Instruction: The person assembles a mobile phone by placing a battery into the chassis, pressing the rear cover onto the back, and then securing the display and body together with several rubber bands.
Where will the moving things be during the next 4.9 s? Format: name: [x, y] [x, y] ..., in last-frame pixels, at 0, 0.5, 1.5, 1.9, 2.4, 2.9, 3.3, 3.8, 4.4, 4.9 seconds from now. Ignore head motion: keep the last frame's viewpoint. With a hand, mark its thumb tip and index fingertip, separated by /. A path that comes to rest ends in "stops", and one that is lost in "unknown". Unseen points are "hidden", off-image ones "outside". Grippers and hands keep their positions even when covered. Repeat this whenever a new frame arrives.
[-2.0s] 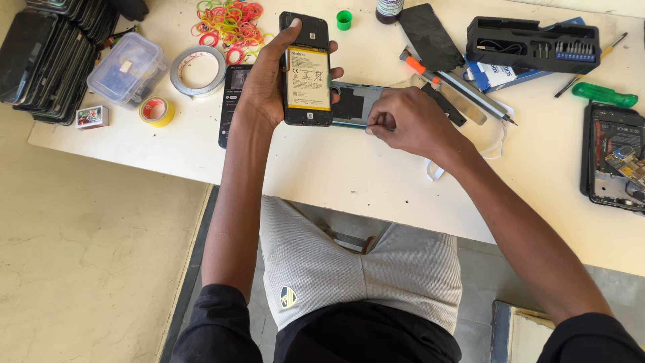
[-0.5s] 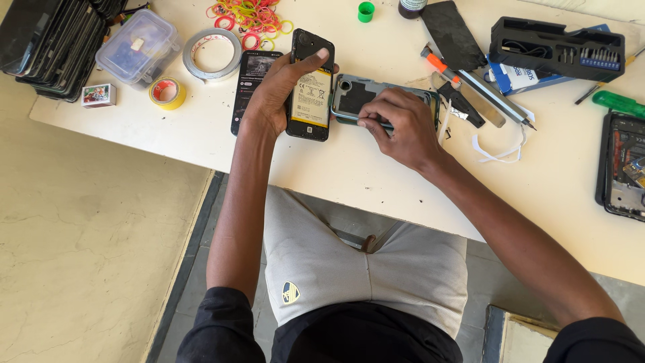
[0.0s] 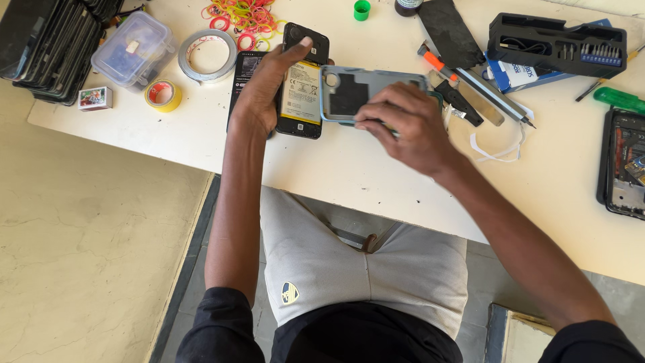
black phone body with yellow-edged battery: [301, 83] [376, 103] [405, 102] stops
light blue phone rear cover: [373, 97] [437, 91] [445, 100] [434, 100] [441, 98] [449, 78] [449, 60] [428, 55] [424, 40] [367, 37]
small purple pry pick: hidden hidden hidden hidden [482, 104] [492, 97] [489, 83] [465, 86] [493, 67] hidden
left hand: [310, 40]/[319, 52] [398, 74]/[387, 59] [435, 71]/[440, 62] [422, 73]/[432, 64] [421, 69]/[425, 54] [407, 13]/[436, 23] [420, 43]/[428, 6] [407, 32]/[418, 9] [381, 5]/outside outside
right hand: [360, 126]/[364, 119] [431, 121]/[430, 110] [437, 124]/[439, 117] [427, 128]/[433, 120] [467, 83]/[465, 71] [480, 70]/[474, 64] [504, 51]/[489, 45] [470, 91]/[470, 75] [499, 71]/[502, 64] [410, 96]/[448, 84]

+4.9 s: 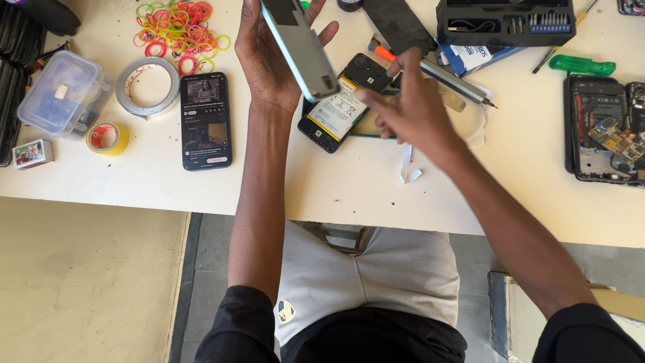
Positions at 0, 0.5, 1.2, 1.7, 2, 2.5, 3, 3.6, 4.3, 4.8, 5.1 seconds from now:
black phone body with yellow-edged battery: [345, 103] [356, 97] [426, 56] [395, 96] [387, 104] stops
light blue phone rear cover: [299, 42] [299, 46] [326, 56] [298, 47] [280, 41] [278, 42] [279, 41] [348, 85] [351, 91] stops
small button with copper flex cable: hidden [315, 103] [315, 103] [315, 103] [315, 103] [338, 75] [364, 44] [386, 74] [379, 90] stops
left hand: [244, 6]/outside [252, 6]/outside [291, 7]/[322, 5] [247, 11]/outside [228, 5]/outside [223, 3]/[271, 0] [227, 5]/outside [370, 53]/[377, 49] [375, 97]/[380, 50] [373, 107]/[372, 43] [376, 109]/[369, 42]
right hand: [358, 97]/[396, 76] [366, 104]/[391, 56] [441, 41]/[426, 29] [398, 96]/[404, 70] [346, 109]/[345, 93] [315, 101]/[321, 95] [376, 48]/[380, 47] [391, 79]/[399, 70] [389, 82]/[384, 76] [391, 97]/[382, 93] [389, 97]/[384, 95]

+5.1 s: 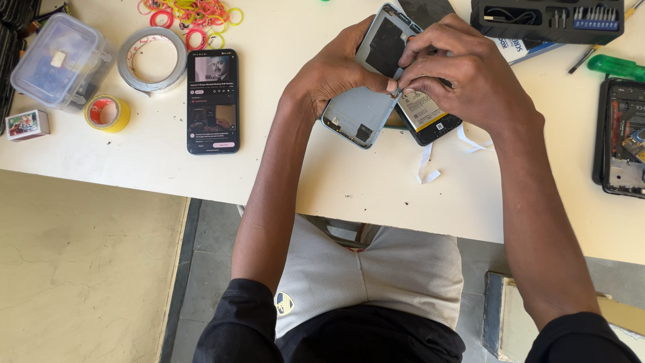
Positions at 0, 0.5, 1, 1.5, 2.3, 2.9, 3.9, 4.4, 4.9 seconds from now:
black phone body with yellow-edged battery: [419, 101] [419, 101] [419, 101] [419, 101] [410, 95] [404, 87] outside outside outside
light blue phone rear cover: [371, 77] [370, 82] [378, 69] [382, 62] [336, 50] [358, 34] [383, 45] [386, 46] [388, 49]
small button with copper flex cable: [397, 83] [398, 87] [404, 72] [409, 63] [357, 52] [373, 35] hidden hidden hidden
left hand: [393, 99]/[391, 25] [394, 107]/[391, 35] outside/[401, 12] outside/[412, 15] outside outside outside outside outside
right hand: [409, 87]/[404, 85] [417, 89]/[406, 88] [419, 58]/[416, 67] [426, 48]/[420, 57] [398, 110]/[435, 71] [400, 94]/[409, 63] [422, 43]/outside [419, 47]/outside [413, 54]/outside

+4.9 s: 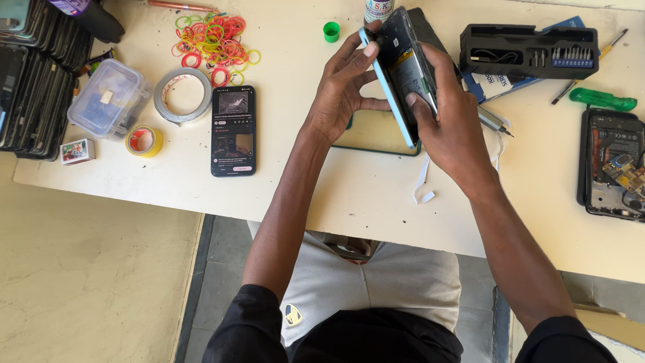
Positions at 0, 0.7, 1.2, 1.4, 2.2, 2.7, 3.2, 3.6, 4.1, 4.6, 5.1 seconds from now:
black phone body with yellow-edged battery: [409, 71] [389, 81] [381, 75] [378, 74] [386, 69] [389, 66] [388, 68] [402, 67] [409, 70] [422, 83] [370, 74]
light blue phone rear cover: [388, 89] [382, 95] [378, 77] [375, 76] [378, 79] [378, 78] [378, 81] [386, 89] [385, 88] [392, 99] [365, 79]
left hand: [372, 47]/[380, 20] [376, 48]/[373, 24] [376, 51]/[373, 21] [372, 51]/[371, 16] [335, 57]/[371, 19] [338, 51]/[362, 10] [345, 47]/[368, 10] [350, 48]/[380, 33] [351, 51]/[367, 27] [358, 40]/[381, 37] [377, 59]/[368, 35]
right hand: [411, 95]/[420, 44] [392, 105]/[396, 67] [373, 118]/[388, 72] [374, 118]/[397, 74] [383, 106]/[398, 55] [386, 105]/[398, 57] [397, 98]/[403, 57] [399, 79]/[402, 51] [411, 77]/[411, 60] [424, 70]/[420, 76] [375, 100]/[387, 68]

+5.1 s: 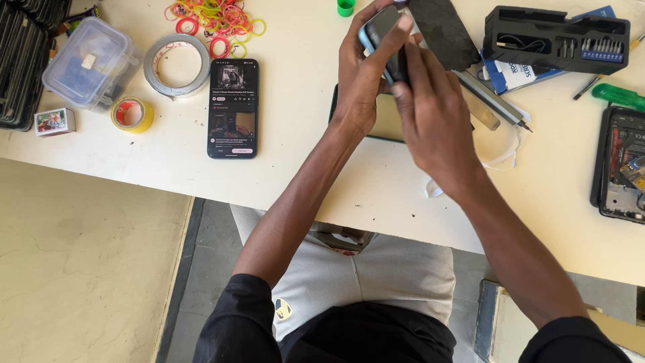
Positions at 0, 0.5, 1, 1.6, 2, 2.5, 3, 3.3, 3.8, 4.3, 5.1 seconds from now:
black phone body with yellow-edged battery: [391, 50] [429, 75] [438, 63] [450, 46] [430, 42] [405, 30] [393, 24] [397, 29] [446, 71] [434, 51] [416, 45]
light blue phone rear cover: [385, 55] [432, 62] [443, 50] [452, 32] [432, 33] [413, 19] [397, 13] [401, 23] [448, 60] [438, 38] [426, 35]
left hand: [402, 33]/[391, 6] [439, 52]/[434, 31] [432, 48]/[434, 41] [437, 55]/[440, 24] [418, 49]/[414, 27] [384, 32]/[376, 13] [370, 33]/[358, 0] [375, 36]/[362, 3] [421, 72]/[439, 42] [429, 47]/[432, 26] [376, 22]/[382, 7]
right hand: [395, 80]/[411, 44] [446, 49]/[470, 17] [457, 52]/[477, 56] [466, 53]/[514, 6] [466, 49]/[475, 49] [445, 46]/[467, 44] [471, 54]/[478, 27] [477, 50]/[478, 49] [445, 58]/[460, 39] [466, 50]/[471, 22] [424, 60]/[454, 37]

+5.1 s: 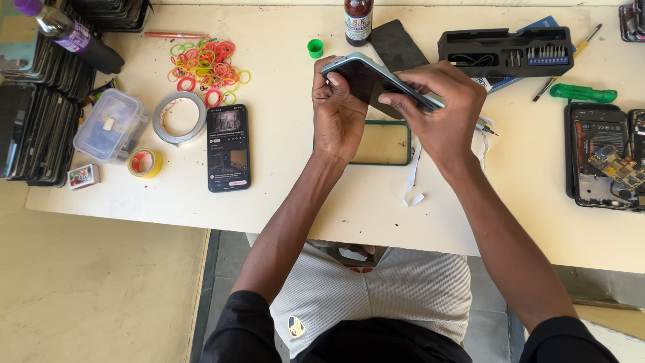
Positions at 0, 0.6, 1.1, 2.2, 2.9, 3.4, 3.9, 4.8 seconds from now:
black phone body with yellow-edged battery: [373, 85] [378, 85] [386, 87] [389, 99] [289, 61] [293, 64] [340, 57] [459, 50]
light blue phone rear cover: [379, 77] [384, 77] [387, 77] [389, 97] [288, 63] [293, 65] [340, 59] [459, 50]
left hand: [336, 73]/[341, 60] [352, 77]/[346, 61] [365, 82]/[366, 68] [388, 110]/[386, 96] [281, 48]/[280, 56] [286, 55]/[280, 52] [327, 61]/[320, 48] [313, 141]/[305, 120]
right hand: [381, 95]/[401, 75] [380, 97]/[401, 67] [387, 92]/[413, 82] [411, 58]/[426, 31] [328, 146]/[328, 132] [367, 102]/[360, 97] [384, 83]/[386, 72] [519, 42]/[414, 45]

